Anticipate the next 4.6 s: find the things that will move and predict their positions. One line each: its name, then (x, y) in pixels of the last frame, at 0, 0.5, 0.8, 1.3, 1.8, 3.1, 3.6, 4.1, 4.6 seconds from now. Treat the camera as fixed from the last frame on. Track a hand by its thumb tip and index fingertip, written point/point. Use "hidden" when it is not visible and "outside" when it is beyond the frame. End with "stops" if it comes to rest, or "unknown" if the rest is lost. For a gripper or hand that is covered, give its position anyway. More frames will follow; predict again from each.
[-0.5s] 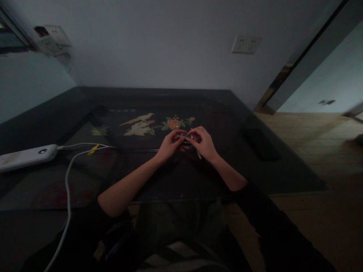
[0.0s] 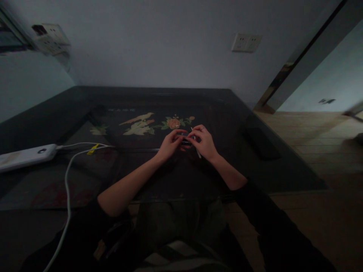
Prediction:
small dark plastic case with metallic contents: (185, 141) (186, 141) (186, 140) (185, 140) (185, 139) (184, 140) (185, 140) (186, 139) (193, 134)
right hand: (187, 138)/(187, 139) (188, 137)/(188, 138) (187, 138)/(190, 132) (187, 138)/(187, 133) (186, 139)/(186, 135) (186, 139)/(185, 136) (189, 136)/(188, 134) (183, 144)/(182, 131) (190, 140)/(189, 128)

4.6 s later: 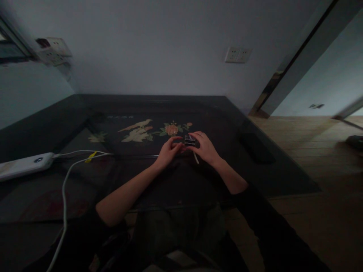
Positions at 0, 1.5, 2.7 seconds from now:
small dark plastic case with metallic contents: (190, 141) (215, 144) (214, 143)
left hand: (183, 144)/(182, 139) (196, 166)/(200, 158) (195, 161)/(199, 152)
right hand: (188, 147)/(187, 134) (213, 149)/(210, 141) (214, 137)/(214, 134)

